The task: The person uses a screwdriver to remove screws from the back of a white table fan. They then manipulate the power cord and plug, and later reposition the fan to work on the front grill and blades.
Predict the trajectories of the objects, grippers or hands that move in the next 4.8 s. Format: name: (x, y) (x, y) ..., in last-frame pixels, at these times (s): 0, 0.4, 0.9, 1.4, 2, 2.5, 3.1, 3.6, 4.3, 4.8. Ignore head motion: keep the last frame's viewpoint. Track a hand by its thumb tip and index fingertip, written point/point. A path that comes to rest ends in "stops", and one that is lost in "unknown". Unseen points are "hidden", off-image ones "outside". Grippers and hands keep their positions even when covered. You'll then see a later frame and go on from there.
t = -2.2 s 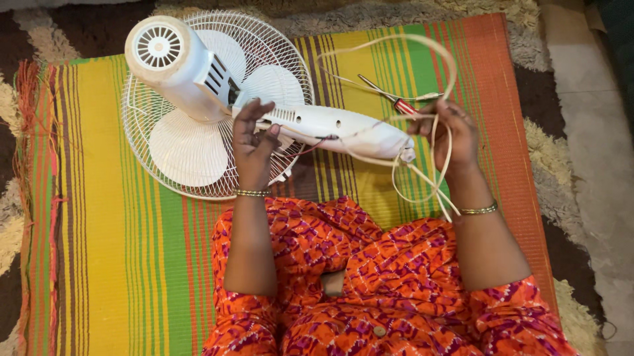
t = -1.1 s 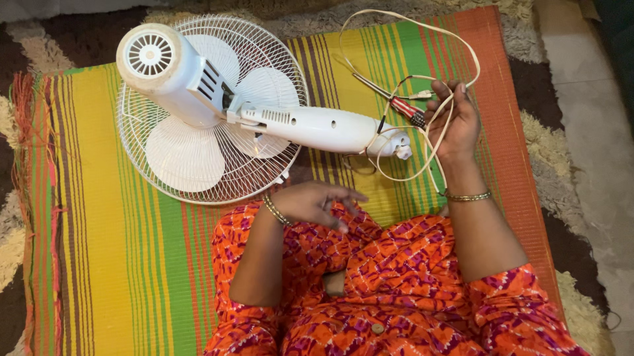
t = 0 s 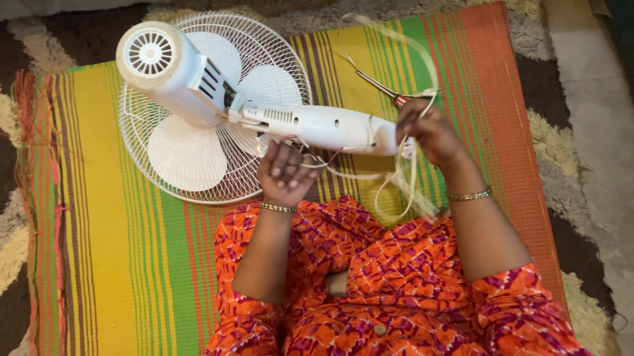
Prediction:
white power cord with plug: (401, 153) (354, 168) (345, 163) (344, 157) (345, 157) (341, 156) (378, 132) (527, 89) (457, 76) (449, 82)
left hand: (271, 140)/(276, 175) (267, 132)/(281, 133) (298, 138)/(313, 141) (343, 146)/(347, 141) (334, 147)/(339, 144) (330, 142)/(335, 142) (352, 158)/(357, 145) (390, 193)/(382, 152) (351, 150)/(353, 144) (333, 144)/(342, 136)
right hand: (410, 127)/(403, 121) (349, 172)/(351, 173) (349, 160)/(351, 143) (348, 155)/(351, 152) (346, 157)/(349, 161) (348, 157)/(346, 148) (401, 109)/(395, 112) (629, 67)/(633, 56) (420, 142)/(416, 136) (405, 172)/(412, 169)

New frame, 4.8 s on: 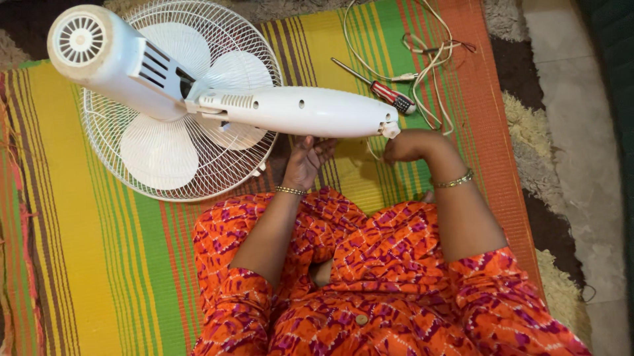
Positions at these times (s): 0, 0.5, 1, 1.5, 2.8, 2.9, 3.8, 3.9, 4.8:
white table fan: (191, 103) (188, 102) (183, 95) (184, 96) (183, 95) (177, 94) (201, 97) stops
white power cord with plug: (426, 69) (420, 73) (419, 69) (415, 84) (384, 89) (386, 93) (366, 148) (365, 149) (367, 178)
left hand: (310, 139)/(320, 129) (308, 135)/(322, 128) (297, 141)/(303, 141) (311, 140)/(309, 131) (291, 142)/(301, 145) (280, 141)/(293, 152) (352, 153)/(361, 152) (357, 150)/(364, 159) (367, 170)/(371, 177)
right hand: (386, 164)/(392, 160) (386, 126)/(386, 123) (376, 99)/(370, 90) (327, 148)/(333, 144) (368, 103)/(362, 106) (364, 112)/(359, 111) (353, 146)/(351, 152) (357, 138)/(354, 144) (360, 151)/(372, 152)

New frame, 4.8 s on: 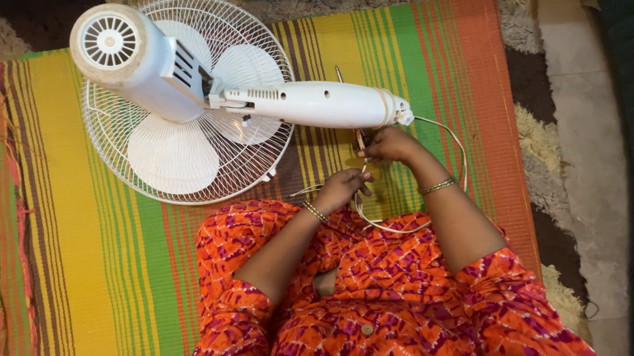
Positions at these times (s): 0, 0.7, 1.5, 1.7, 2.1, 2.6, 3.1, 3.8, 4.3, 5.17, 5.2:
left hand: (368, 176)/(371, 182) (352, 160)/(356, 155) (353, 160)/(356, 151) (351, 158)/(352, 152) (353, 159)/(348, 153) (352, 160)/(345, 153) (349, 161)/(347, 154) (350, 156)/(364, 155) (355, 160)/(355, 161) (344, 156)/(338, 156) (343, 155)/(337, 154)
right hand: (361, 155)/(373, 158) (367, 162)/(364, 163) (362, 159)/(360, 164) (362, 149)/(359, 152) (355, 144)/(353, 145) (352, 144)/(355, 147) (354, 145)/(356, 152) (355, 140)/(358, 145) (355, 141)/(359, 145) (353, 146)/(355, 146) (353, 147)/(354, 146)

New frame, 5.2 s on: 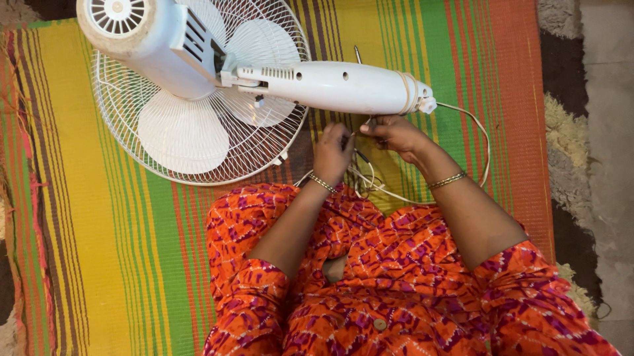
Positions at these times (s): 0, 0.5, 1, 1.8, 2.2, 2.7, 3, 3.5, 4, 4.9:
white power cord with plug: (369, 172) (365, 171) (361, 174) (355, 175) (357, 177) (356, 176) (358, 178) (382, 167) (396, 160) (401, 139)
left hand: (353, 137)/(347, 136) (350, 141)/(347, 138) (352, 131)/(360, 145) (359, 142)/(357, 144) (361, 139)/(353, 141) (358, 138)/(351, 141) (364, 142)/(356, 145) (381, 167)/(385, 146) (373, 159)/(376, 132) (366, 140)/(354, 116)
right hand: (363, 128)/(364, 128) (364, 125)/(365, 125) (366, 122)/(366, 121) (365, 126)/(372, 127) (366, 126)/(371, 127) (374, 115)/(369, 127) (370, 124)/(373, 131) (388, 118)/(389, 127) (394, 149)/(398, 153) (398, 123)/(398, 133)

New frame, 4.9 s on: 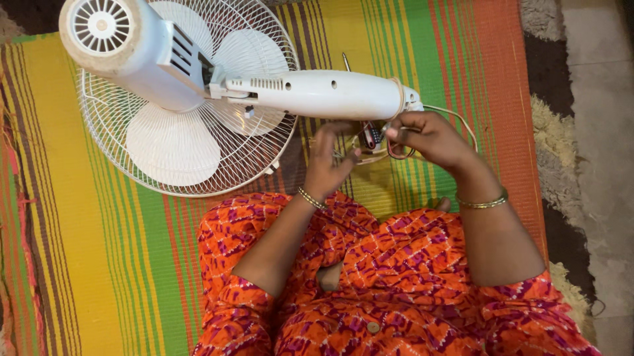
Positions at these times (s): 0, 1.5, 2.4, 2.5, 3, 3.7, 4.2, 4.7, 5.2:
white power cord with plug: (394, 148) (375, 141) (373, 145) (374, 147) (374, 141) (376, 143) (369, 143) (365, 147) (363, 150)
left hand: (360, 151)/(347, 127) (353, 148)/(364, 144) (344, 139)/(349, 138) (345, 140)/(350, 139) (345, 138)/(355, 142) (359, 157)/(364, 160) (349, 146)/(357, 150) (348, 141)/(353, 146) (347, 145)/(350, 148)
right hand: (390, 133)/(391, 142) (390, 106)/(382, 100) (391, 143)/(383, 126) (392, 148)/(382, 137) (392, 122)/(392, 114) (382, 116)/(394, 113) (379, 124)/(381, 122) (372, 133)/(367, 129) (369, 125)/(367, 138)

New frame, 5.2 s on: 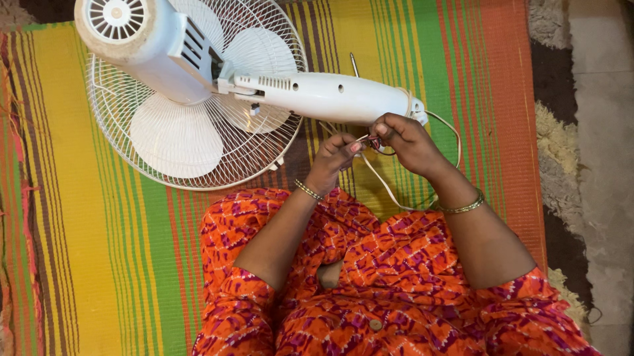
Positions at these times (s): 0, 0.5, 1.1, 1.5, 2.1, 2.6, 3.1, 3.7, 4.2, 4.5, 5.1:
white power cord with plug: (371, 150) (371, 150) (370, 150) (369, 151) (365, 156) (365, 157) (366, 157) (362, 141) (376, 146) (363, 139) (361, 139)
left hand: (355, 145)/(358, 148) (355, 144)/(359, 148) (356, 146)/(361, 147) (353, 144)/(358, 151) (355, 150)/(352, 155) (358, 147)/(351, 156) (354, 150)/(360, 155) (340, 133)/(352, 124) (351, 140)/(357, 132) (357, 145)/(360, 139) (352, 141)/(354, 143)
right hand: (378, 126)/(376, 139) (375, 141)/(377, 139) (379, 132)/(377, 137) (375, 131)/(372, 137) (359, 144)/(358, 147) (361, 140)/(359, 146) (368, 123)/(366, 143) (358, 145)/(358, 138) (396, 162)/(398, 158) (365, 161)/(357, 126) (364, 150)/(364, 141)

